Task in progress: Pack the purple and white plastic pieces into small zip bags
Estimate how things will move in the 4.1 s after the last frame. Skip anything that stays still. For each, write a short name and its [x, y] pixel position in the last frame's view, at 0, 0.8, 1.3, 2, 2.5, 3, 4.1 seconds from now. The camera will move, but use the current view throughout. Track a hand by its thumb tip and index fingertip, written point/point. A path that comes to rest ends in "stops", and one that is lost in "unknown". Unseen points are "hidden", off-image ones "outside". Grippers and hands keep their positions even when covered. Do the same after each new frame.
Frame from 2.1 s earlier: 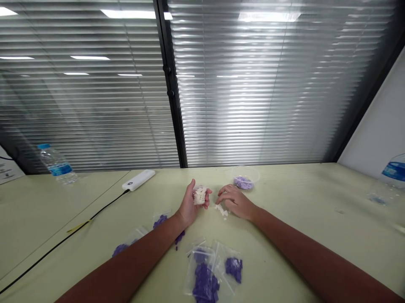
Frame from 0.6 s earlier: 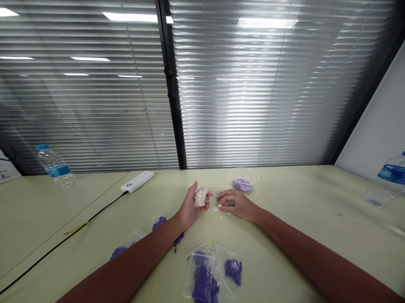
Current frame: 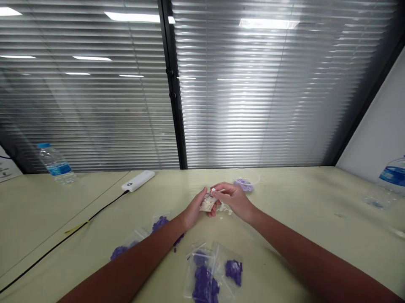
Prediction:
small zip bag of white pieces: [208, 202] [208, 203] [204, 198] [203, 198] [208, 201] [210, 203] [201, 192]
left hand: [207, 187]/[218, 204] [205, 185]/[216, 208] [200, 182]/[215, 196] [199, 182]/[215, 196] [205, 185]/[219, 202] [208, 186]/[219, 207] [211, 195]/[211, 195]
right hand: [214, 193]/[213, 195] [218, 196]/[210, 194] [230, 198]/[224, 199] [221, 209]/[223, 207] [221, 195]/[223, 199] [215, 194]/[213, 199] [226, 194]/[232, 204]

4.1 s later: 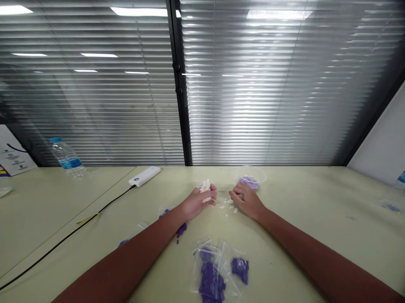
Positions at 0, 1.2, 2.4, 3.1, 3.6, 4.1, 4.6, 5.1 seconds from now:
small zip bag of white pieces: [206, 189] [213, 196] [215, 195] [213, 199] [215, 201] [213, 204] [218, 197] [225, 193]
left hand: [217, 192]/[216, 192] [227, 204]/[223, 203] [226, 209]/[223, 198] [216, 186]/[221, 200] [218, 187]/[222, 203] [217, 187]/[221, 201] [218, 192]/[220, 191] [222, 192]/[226, 186]
right hand: [231, 191]/[236, 201] [229, 186]/[234, 196] [225, 199]/[223, 197] [224, 197]/[220, 198] [223, 200]/[217, 198] [224, 200]/[218, 204] [227, 189]/[223, 192] [231, 181]/[221, 177]

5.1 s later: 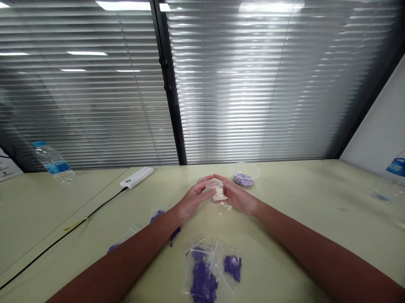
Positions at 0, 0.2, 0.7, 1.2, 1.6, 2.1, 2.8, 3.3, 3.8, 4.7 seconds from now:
small zip bag of white pieces: [218, 192] [219, 192] [210, 190] [210, 193] [209, 192] [216, 196] [221, 193] [227, 192] [229, 192] [229, 188]
left hand: [215, 191]/[219, 185] [214, 188]/[216, 184] [209, 186]/[206, 181] [207, 184]/[205, 189] [205, 182]/[205, 187] [212, 183]/[213, 188] [215, 186]/[217, 190] [220, 210]/[218, 199] [215, 203]/[217, 202] [215, 202]/[220, 199]
right hand: [223, 180]/[214, 176] [224, 179]/[216, 186] [220, 191]/[221, 197] [221, 194]/[223, 199] [222, 192]/[225, 199] [218, 181]/[206, 197] [217, 182]/[215, 193] [223, 188]/[225, 193] [225, 187]/[221, 195] [228, 180]/[224, 189]

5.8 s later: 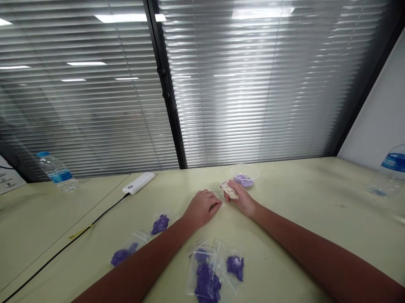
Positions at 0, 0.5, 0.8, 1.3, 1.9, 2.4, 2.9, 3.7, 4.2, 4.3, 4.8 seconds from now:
small zip bag of white pieces: [229, 190] [225, 187] [219, 196] [225, 187] [225, 198] [225, 198] [225, 196] [223, 197] [223, 199] [223, 201] [224, 203]
left hand: [220, 206]/[222, 206] [213, 197]/[217, 191] [212, 192]/[210, 188] [208, 201]/[214, 199] [214, 205]/[214, 206] [217, 206]/[220, 203] [217, 205]/[215, 206] [209, 192]/[210, 194] [216, 206]/[215, 205] [218, 207]/[215, 205] [211, 201]/[214, 203]
right hand: [228, 183]/[224, 190] [222, 191]/[223, 189] [217, 203]/[216, 191] [223, 189]/[223, 189] [221, 192]/[223, 193] [222, 192]/[223, 192] [221, 192]/[223, 191] [220, 196]/[221, 193] [219, 196]/[221, 197] stops

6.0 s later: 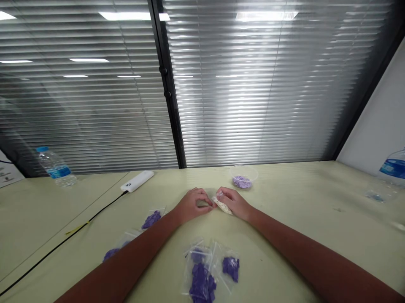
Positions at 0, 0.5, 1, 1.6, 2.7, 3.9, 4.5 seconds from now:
small zip bag of white pieces: [222, 204] [222, 203] [220, 200] [216, 197] [218, 195] [217, 197] [215, 200]
left hand: [212, 208]/[212, 207] [214, 208]/[213, 206] [211, 199]/[209, 202] [213, 192]/[215, 190] [211, 206]/[211, 206] [210, 194]/[211, 194] [209, 194]/[210, 196]
right hand: [216, 196]/[218, 201] [216, 197]/[218, 201] [217, 195]/[219, 195] [215, 202]/[216, 194] [217, 201]/[216, 193] [215, 203]/[214, 192] [216, 208]/[210, 194]

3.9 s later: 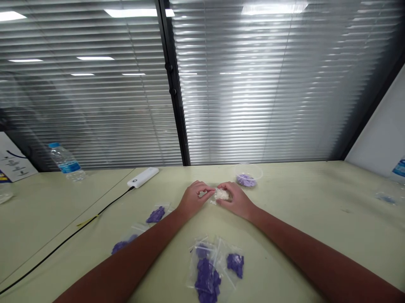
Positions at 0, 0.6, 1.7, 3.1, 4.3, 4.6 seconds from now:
small zip bag of white pieces: [221, 194] [219, 197] [221, 188] [222, 186] [224, 185] [221, 193]
left hand: [214, 191]/[215, 191] [213, 191]/[214, 193] [212, 193]/[213, 196] [212, 194]/[212, 196] [214, 195]/[219, 182] [218, 201]/[224, 194]
right hand: [219, 200]/[218, 189] [220, 205]/[214, 191] [231, 187]/[231, 191] [223, 189]/[225, 190] [226, 189]/[231, 188] [224, 198]/[227, 192]

